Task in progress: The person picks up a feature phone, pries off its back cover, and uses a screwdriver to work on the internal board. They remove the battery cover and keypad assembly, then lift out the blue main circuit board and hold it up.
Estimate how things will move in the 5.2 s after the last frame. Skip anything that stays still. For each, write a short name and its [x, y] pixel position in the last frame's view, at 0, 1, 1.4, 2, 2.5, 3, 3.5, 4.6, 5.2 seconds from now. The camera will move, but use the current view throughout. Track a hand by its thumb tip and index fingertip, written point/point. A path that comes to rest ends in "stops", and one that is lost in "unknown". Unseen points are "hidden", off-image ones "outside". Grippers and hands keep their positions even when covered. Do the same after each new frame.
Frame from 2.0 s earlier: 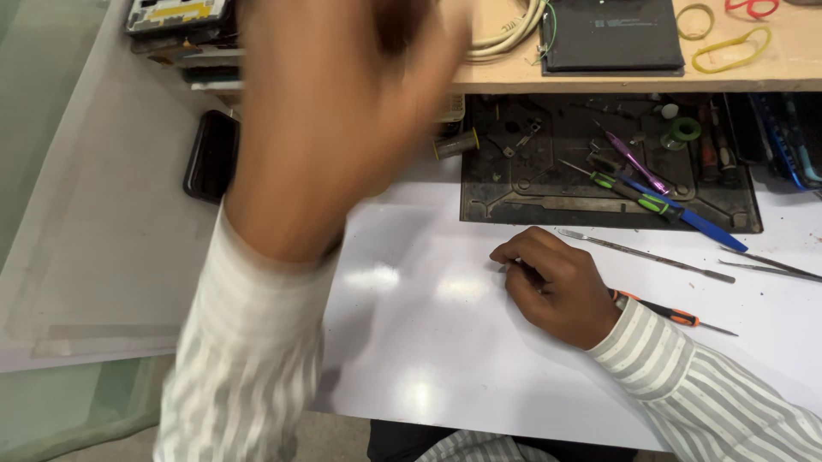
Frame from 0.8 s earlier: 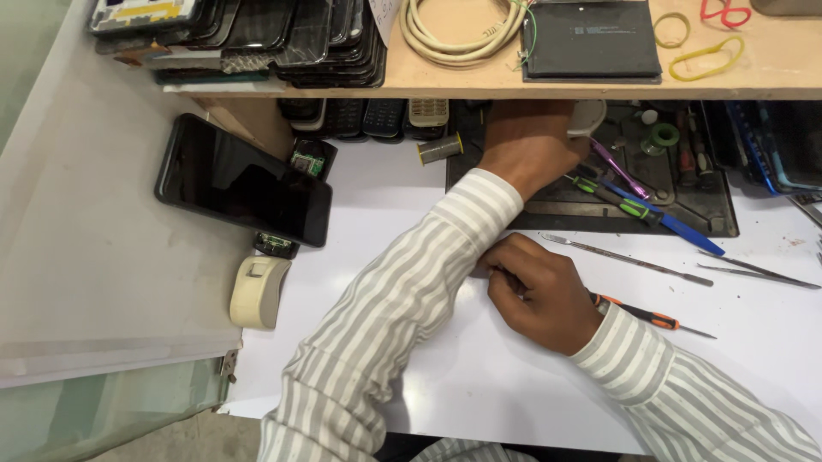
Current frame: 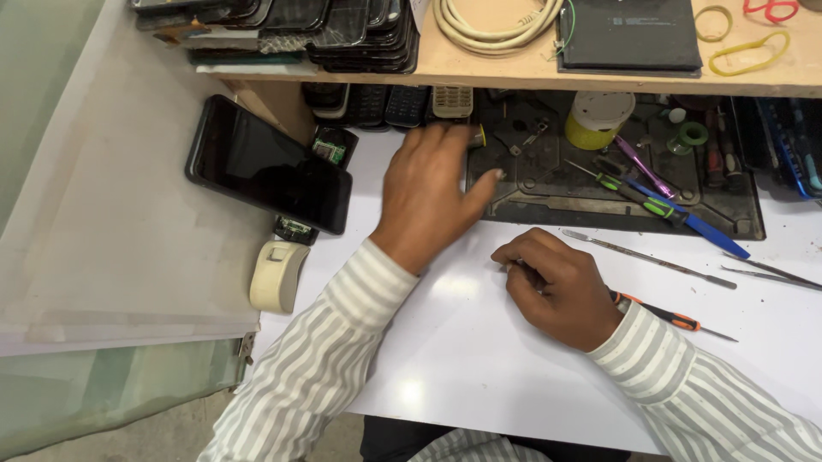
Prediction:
dark feature phone with silver keypad: hidden hidden hidden [484, 214] [523, 248] [508, 238] [505, 245] [458, 219] [474, 230]
black feature phone: hidden hidden hidden hidden [494, 217] [371, 93] [361, 98] stops
thin metal pry tool: [649, 258] [649, 258] [649, 258] [649, 258] [649, 258] [649, 258] [649, 258] [649, 258] [619, 224]
left hand: [491, 178]/[470, 138] [339, 93]/[340, 86] [318, 59]/[353, 70] [464, 235]/[466, 232] [481, 245]/[502, 256] [377, 92]/[396, 106] [399, 115]/[391, 108] [482, 215]/[480, 229] [457, 185]/[521, 210]
right hand: [516, 271]/[501, 260] [513, 270]/[497, 259] [513, 272]/[497, 260] [530, 238]/[519, 224] [540, 225]/[528, 223] [537, 230]/[523, 226] [530, 240]/[522, 216] [632, 220]/[634, 199] [634, 233]/[642, 230]

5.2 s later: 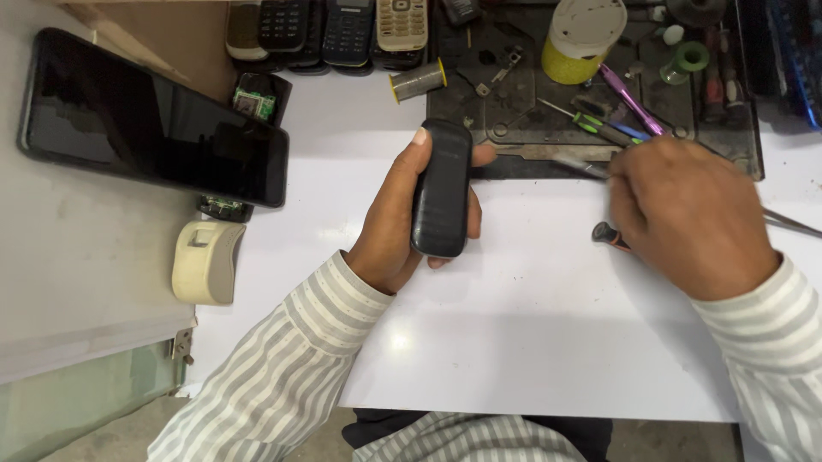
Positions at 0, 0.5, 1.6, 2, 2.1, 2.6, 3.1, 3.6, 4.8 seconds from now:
dark feature phone with silver keypad: [442, 189] [453, 183] [505, 255] [486, 264] [486, 266] [487, 268] [490, 266] [493, 260] [485, 237]
black phone back cover: [443, 189] [455, 183] [506, 253] [486, 263] [486, 264] [488, 267] [490, 265] [493, 259] [485, 236]
thin metal pry tool: [604, 172] [580, 240] [719, 234] [698, 260] [700, 260] [699, 265] [692, 198] [686, 274] [661, 308]
left hand: [418, 136]/[494, 162] [432, 138]/[509, 182] [492, 298]/[498, 230] [500, 292]/[500, 244] [495, 291]/[498, 241] [494, 293]/[498, 243] [495, 292]/[499, 241] [498, 288]/[502, 239] [514, 263]/[504, 201]
right hand: [619, 179]/[628, 175] [594, 233]/[555, 201] [683, 242]/[659, 243] [674, 263]/[656, 247] [670, 257]/[649, 246] [640, 263]/[634, 250] [608, 217]/[596, 227] [586, 261]/[597, 246] [563, 253]/[579, 251]

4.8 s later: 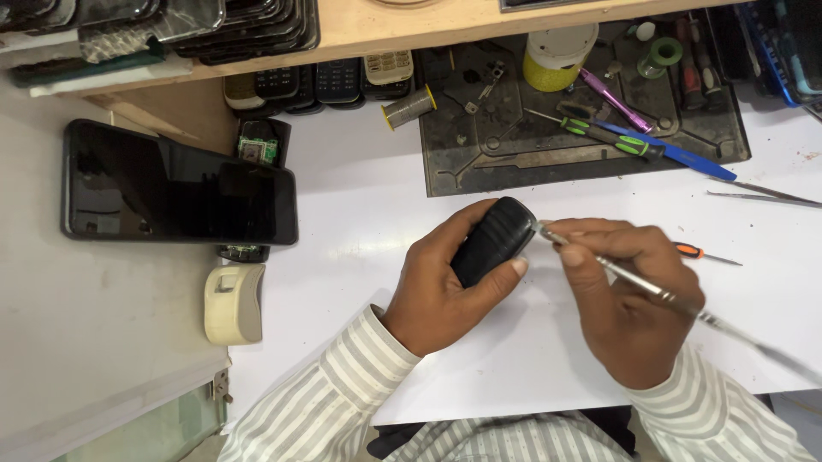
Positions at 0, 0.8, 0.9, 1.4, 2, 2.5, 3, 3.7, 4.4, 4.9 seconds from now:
dark feature phone with silver keypad: [492, 244] [488, 242] [487, 239] [513, 268] [528, 279] [509, 254] [509, 244] [513, 232] [504, 247] [509, 247]
black phone back cover: [492, 244] [488, 242] [487, 239] [513, 268] [527, 280] [504, 251] [411, 180] [393, 191] stops
thin metal pry tool: [668, 298] [610, 336] [639, 317] [686, 209] [675, 153] [576, 206] [585, 201] [592, 184] [659, 203] [655, 202]
left hand: [523, 267]/[505, 207] [511, 261]/[502, 207] [512, 262]/[495, 200] [520, 305]/[523, 236] [530, 322]/[528, 252] [526, 292]/[507, 226] [429, 200]/[387, 147] [478, 247]/[482, 207] [478, 253]/[477, 217] [469, 274]/[483, 206]
right hand: [569, 252]/[584, 247] [534, 283]/[558, 273] [551, 276]/[561, 270] [614, 224]/[609, 227] [626, 196]/[605, 200] [567, 229]/[549, 248] [580, 223]/[560, 239] [586, 213]/[560, 221] [682, 208]/[673, 196] [666, 213]/[670, 201]

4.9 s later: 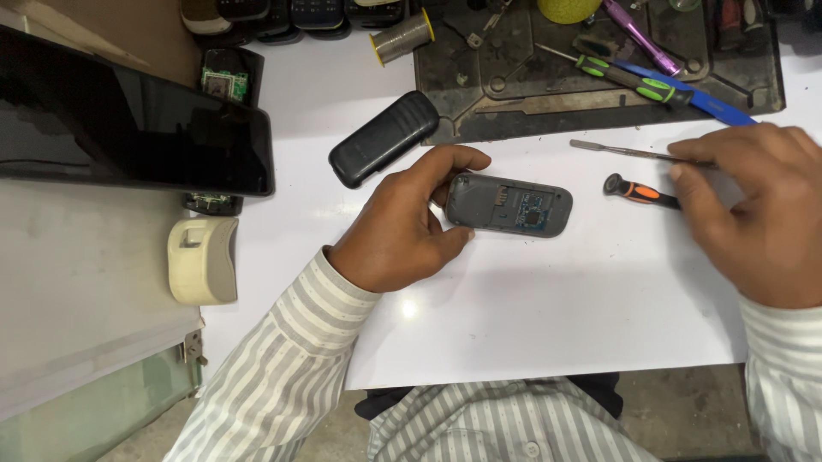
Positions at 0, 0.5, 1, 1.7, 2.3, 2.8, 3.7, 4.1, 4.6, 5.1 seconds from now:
dark feature phone with silver keypad: [509, 205] [509, 243] [516, 247] [528, 228] [538, 225] [543, 176] stops
purple precision screwdriver: [641, 37] [641, 37] [641, 37] [641, 37] [677, 15] outside [514, 208] [513, 208] [524, 200] [534, 193]
orange and black screwdriver: [663, 199] [663, 199] [649, 200] [676, 168] stops
left hand: [464, 234]/[483, 160] [465, 262]/[495, 203] [473, 267]/[497, 194] [444, 213]/[462, 162] [478, 232]/[495, 151] [505, 224]/[513, 130] [492, 205]/[505, 149] [494, 205]/[505, 147] [495, 204]/[505, 143] [497, 205]/[513, 153]
right hand: [677, 173]/[684, 159] [521, 288]/[529, 227] [647, 228]/[655, 196] [674, 50]/[692, 36] [721, 44]/[713, 42] [779, 5]/outside [581, 200]/[599, 152] [579, 202]/[599, 151] [575, 199]/[612, 148] [578, 182]/[616, 142]

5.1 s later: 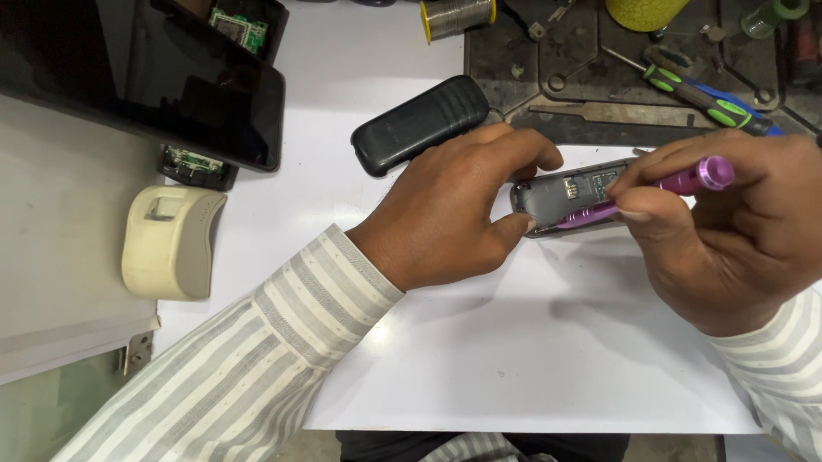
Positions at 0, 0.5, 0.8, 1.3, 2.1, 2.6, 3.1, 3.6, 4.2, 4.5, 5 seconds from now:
dark feature phone with silver keypad: [578, 196] [584, 194] [585, 195] [541, 206] [558, 224] [580, 194] stops
purple precision screwdriver: [640, 196] [617, 205] [606, 211] [517, 251] [512, 221] [662, 147] [631, 174] [622, 174] [623, 174] [618, 178] [621, 183]
left hand: [522, 225]/[549, 168] [528, 223]/[554, 191] [525, 224]/[553, 194] [533, 228]/[544, 197] [542, 203]/[538, 159] [547, 238]/[578, 123] [511, 220]/[532, 175] [534, 225]/[552, 181] [574, 222]/[577, 193] [563, 227]/[574, 196] [574, 228]/[570, 202]
right hand: [633, 205]/[676, 166] [622, 209]/[658, 187] [622, 233]/[650, 217] [552, 218]/[565, 194] [544, 243]/[564, 180] [636, 167]/[658, 144] [613, 174]/[632, 151] [601, 179]/[615, 154] [600, 190]/[639, 154] [612, 187]/[604, 163] [603, 195]/[626, 162]

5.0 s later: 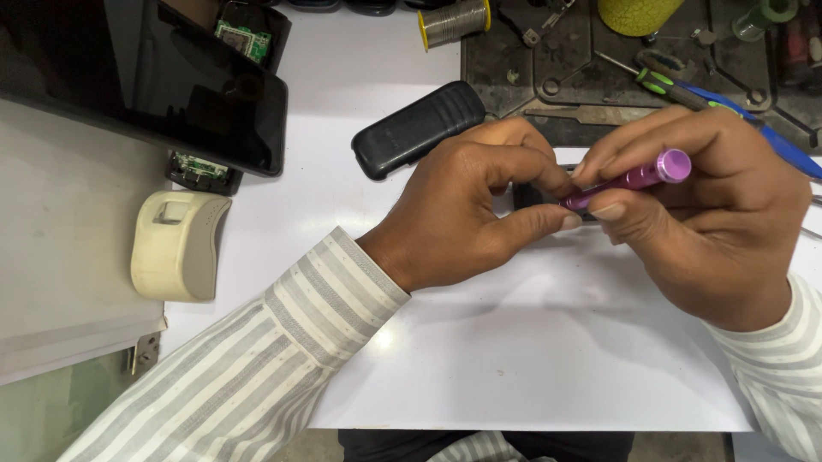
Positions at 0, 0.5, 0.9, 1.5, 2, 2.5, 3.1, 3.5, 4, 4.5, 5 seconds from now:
purple precision screwdriver: [616, 184] [611, 187] [614, 186] [614, 191] [614, 177] [604, 182] [584, 197] [596, 191] [596, 186] [594, 185] [713, 140]
left hand: [572, 229]/[568, 203] [572, 234]/[572, 205] [572, 234]/[578, 190] [547, 229]/[559, 191] [516, 209]/[540, 180] stops
right hand: [599, 196]/[621, 163] [609, 210]/[613, 153] [623, 190]/[641, 159] [633, 193]/[649, 149] [640, 181]/[655, 160] [644, 192]/[622, 166] [665, 201]/[622, 188] [626, 184]/[611, 149] [633, 176]/[621, 134] [646, 178]/[614, 143] [681, 149]/[679, 95]

